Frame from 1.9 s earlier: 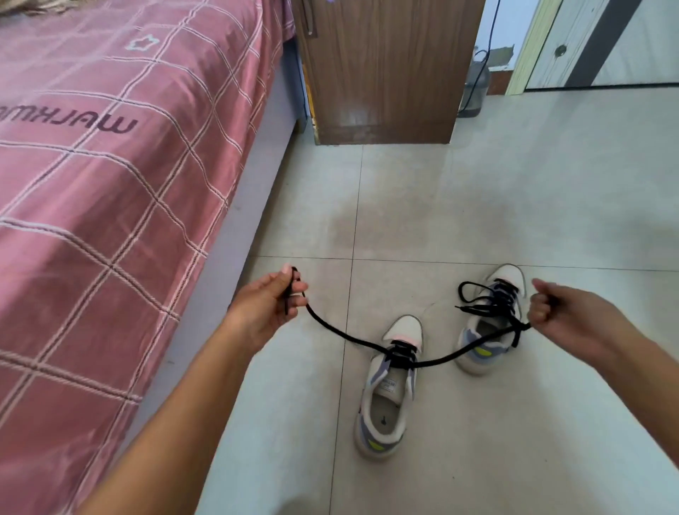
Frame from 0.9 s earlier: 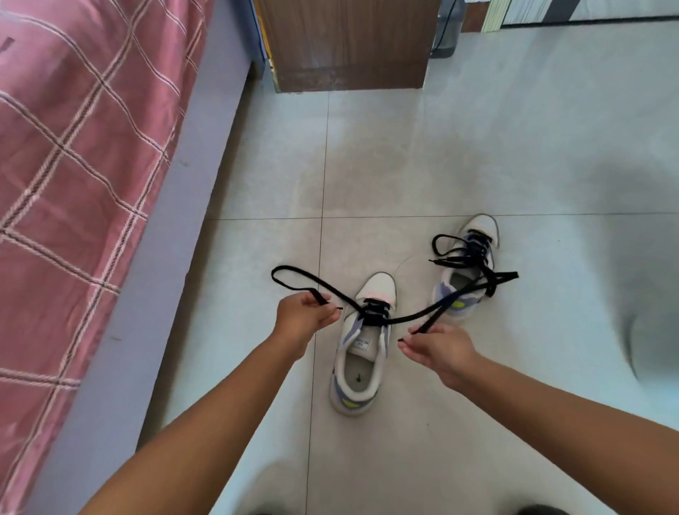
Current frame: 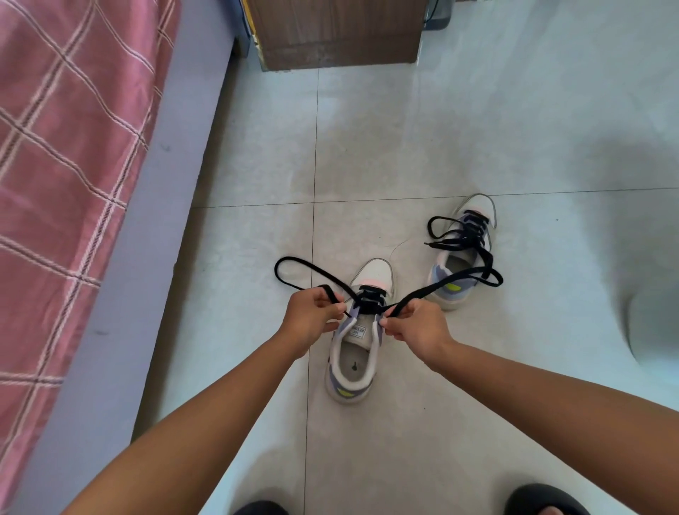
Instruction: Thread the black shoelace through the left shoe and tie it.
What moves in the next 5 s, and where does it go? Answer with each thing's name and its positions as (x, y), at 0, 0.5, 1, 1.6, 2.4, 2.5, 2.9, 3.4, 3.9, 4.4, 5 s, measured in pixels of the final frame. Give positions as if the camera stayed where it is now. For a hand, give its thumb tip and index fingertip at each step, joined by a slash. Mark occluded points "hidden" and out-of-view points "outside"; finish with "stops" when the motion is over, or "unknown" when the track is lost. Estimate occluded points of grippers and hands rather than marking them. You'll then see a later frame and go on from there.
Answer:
white and lavender sneaker: (359, 330) (358, 332) (358, 337) (366, 333) (377, 336) (379, 337) (377, 334) (377, 333) (377, 333) (372, 332) (372, 332)
black shoelace: (370, 303) (370, 303) (365, 309) (365, 303) (368, 301) (370, 303) (374, 304) (377, 300) (379, 301) (374, 306) (373, 321)
left hand: (342, 308)/(342, 304) (354, 315)/(343, 317) (349, 326)/(346, 321) (355, 322)/(348, 341) (366, 329)/(359, 338) (366, 325)/(362, 333) (295, 304)/(300, 308) (369, 310)/(368, 298) (369, 310)/(374, 297) (347, 296)/(356, 295) (368, 365)/(373, 381)
right hand: (382, 323)/(386, 317) (378, 325)/(380, 319) (377, 333)/(372, 337) (403, 360)/(391, 338) (371, 331)/(374, 333) (373, 334)/(375, 334) (398, 301)/(404, 319) (389, 299)/(397, 292) (418, 318)/(419, 310) (405, 342)/(408, 341) (384, 400)/(354, 395)

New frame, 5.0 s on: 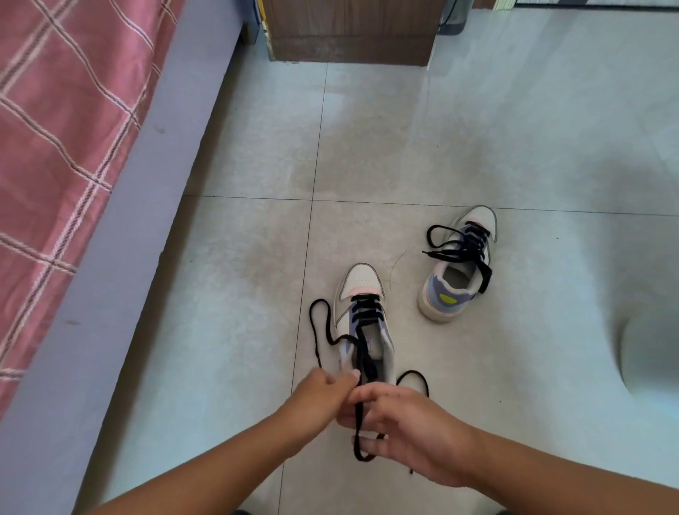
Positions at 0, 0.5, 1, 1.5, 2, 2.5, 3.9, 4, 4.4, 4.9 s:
white and lavender sneaker: (365, 338) (365, 338) (365, 338) (365, 338) (366, 350) (415, 367) (415, 367) (415, 367) (416, 352) (408, 326)
black shoelace: (365, 329) (365, 333) (366, 313) (375, 313) (425, 246) (371, 288) (412, 317) (396, 314) (396, 314) (390, 313)
left hand: (356, 376)/(360, 393) (382, 367)/(354, 368) (296, 323)/(297, 339) (280, 290)/(272, 289) (397, 265)/(384, 284) (352, 172)/(374, 210) (407, 302)/(411, 330) (390, 333)/(403, 356) (363, 344)/(374, 350) (382, 325)/(377, 331)
right hand: (370, 414)/(340, 408) (361, 303)/(386, 307) (432, 295)/(447, 310) (542, 236)/(563, 265) (546, 185)/(562, 226) (367, 300)/(363, 268) (428, 226)/(407, 244) (451, 228)/(429, 245) (426, 352)/(422, 340) (389, 362)/(401, 350)

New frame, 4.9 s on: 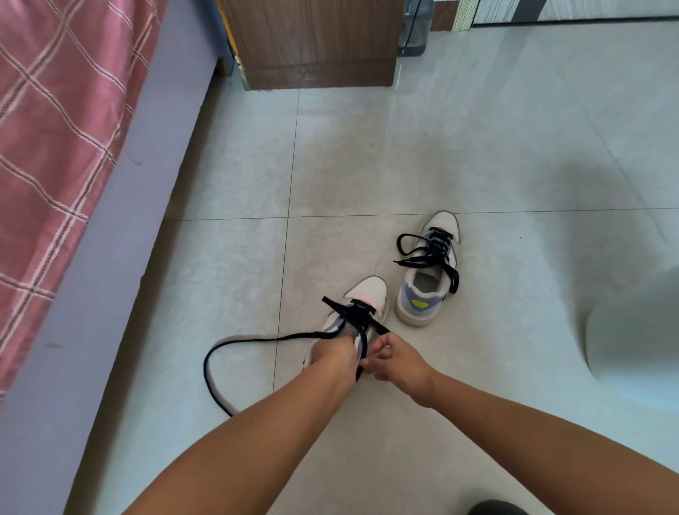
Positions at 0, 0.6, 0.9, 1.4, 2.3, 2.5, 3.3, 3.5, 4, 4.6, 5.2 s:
white and lavender sneaker: (350, 324) (281, 218) (259, 125) hidden hidden hidden hidden hidden hidden hidden hidden
black shoelace: (356, 317) (268, 210) (259, 130) hidden hidden hidden hidden outside outside outside (283, 52)
left hand: (355, 331)/(352, 337) (273, 230)/(279, 238) (276, 175)/(283, 167) outside unknown
right hand: (362, 366)/(372, 353) (424, 243)/(414, 246) (403, 100)/(382, 99) unknown

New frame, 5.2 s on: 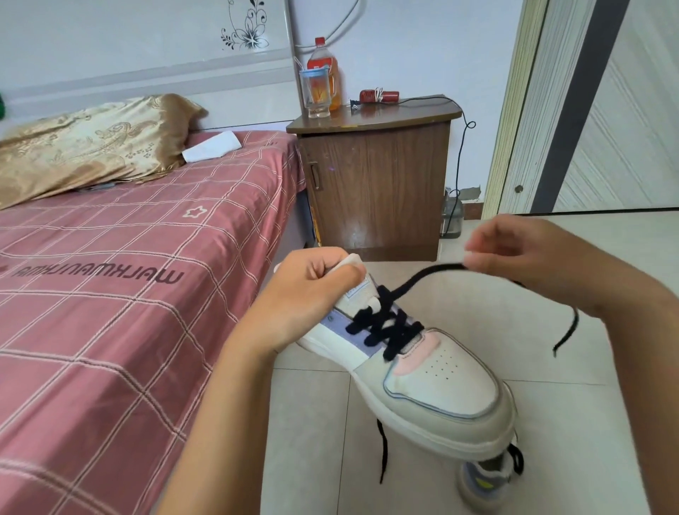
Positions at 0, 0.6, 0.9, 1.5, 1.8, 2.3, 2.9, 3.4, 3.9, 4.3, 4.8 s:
white and lavender sneaker: (395, 356) (400, 354) (384, 333) (373, 247) (389, 192) (400, 185) (374, 183) (381, 247) (345, 259) (382, 329) (371, 428)
black shoelace: (388, 321) (396, 320) (394, 309) (372, 219) (384, 195) (388, 190) (379, 195) (382, 252) (350, 248) (371, 297) (355, 417)
left hand: (367, 270)/(338, 292) (370, 256)/(338, 285) (373, 272)/(348, 280) (341, 245)/(349, 241) (370, 249)/(358, 231) (383, 248)/(370, 227) (385, 257)/(365, 275) (408, 291)/(388, 311) (348, 278)/(371, 268) (375, 311)/(354, 290) (349, 413)/(362, 434)
right hand: (455, 262)/(462, 258) (386, 289)/(406, 293) (386, 270)/(396, 270) (374, 246)/(375, 240) (404, 220)/(404, 213) (414, 213)/(398, 195) (413, 217)/(398, 200) (388, 245)/(384, 258) (369, 308)/(363, 271) (412, 314)/(405, 311) (407, 400)/(387, 394)

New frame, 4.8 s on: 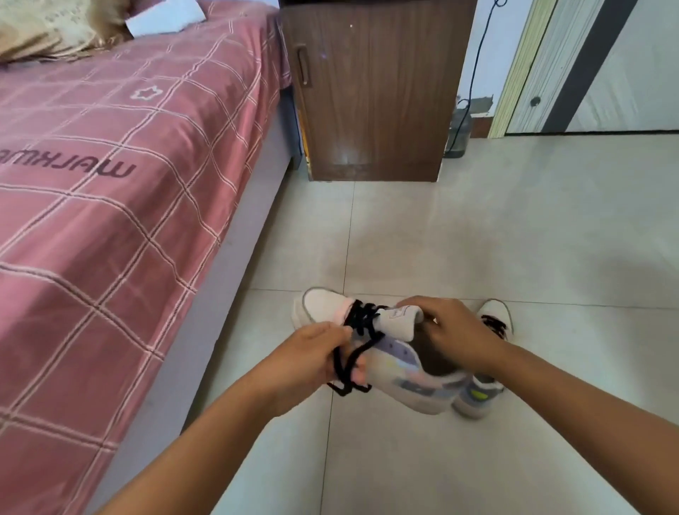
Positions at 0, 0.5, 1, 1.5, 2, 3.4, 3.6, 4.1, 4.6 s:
white and lavender sneaker: (382, 345) (366, 410) (361, 425) (361, 425) (361, 425) (352, 426) (368, 418) (370, 426) (370, 432)
black shoelace: (358, 334) (346, 429) (356, 469) (345, 481) (363, 436) (362, 419) (376, 396) (377, 388) (380, 394)
left hand: (350, 330)/(365, 351) (354, 447)/(362, 463) (327, 458)/(316, 472) (372, 473)/(376, 465) outside (375, 377)/(361, 385) (370, 351)/(358, 361) (366, 337)/(359, 349) (370, 338)/(362, 353)
right hand: (413, 317)/(390, 312) (392, 386)/(374, 357) (354, 436)/(353, 439) (336, 444)/(321, 453) (391, 274)/(385, 279) (385, 412)/(383, 417) (380, 385)/(381, 388) (379, 364)/(380, 363) (383, 371)/(383, 374)

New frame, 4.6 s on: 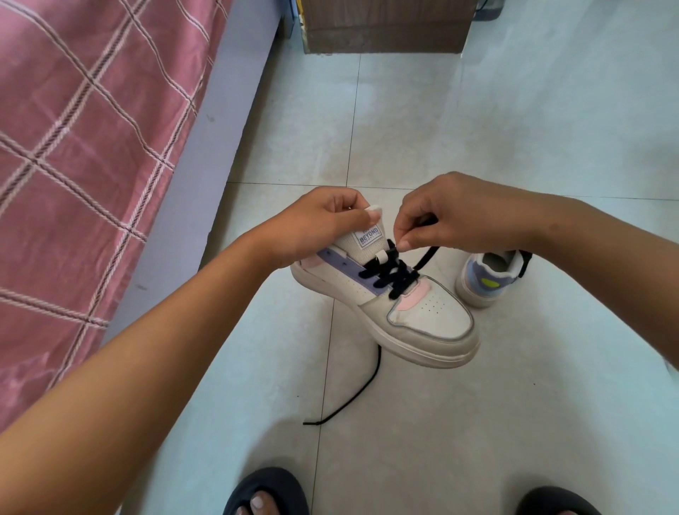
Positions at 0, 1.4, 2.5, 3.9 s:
white and lavender sneaker: (386, 292) (368, 258) (358, 224) (391, 335)
black shoelace: (390, 271) (368, 328) (355, 231) (388, 302)
left hand: (381, 211)/(372, 227) (341, 218)/(352, 228) (332, 242)/(338, 235) (362, 291)/(373, 312)
right hand: (395, 247)/(395, 249) (382, 220)/(377, 230) (381, 232)/(362, 265) (404, 299)/(408, 302)

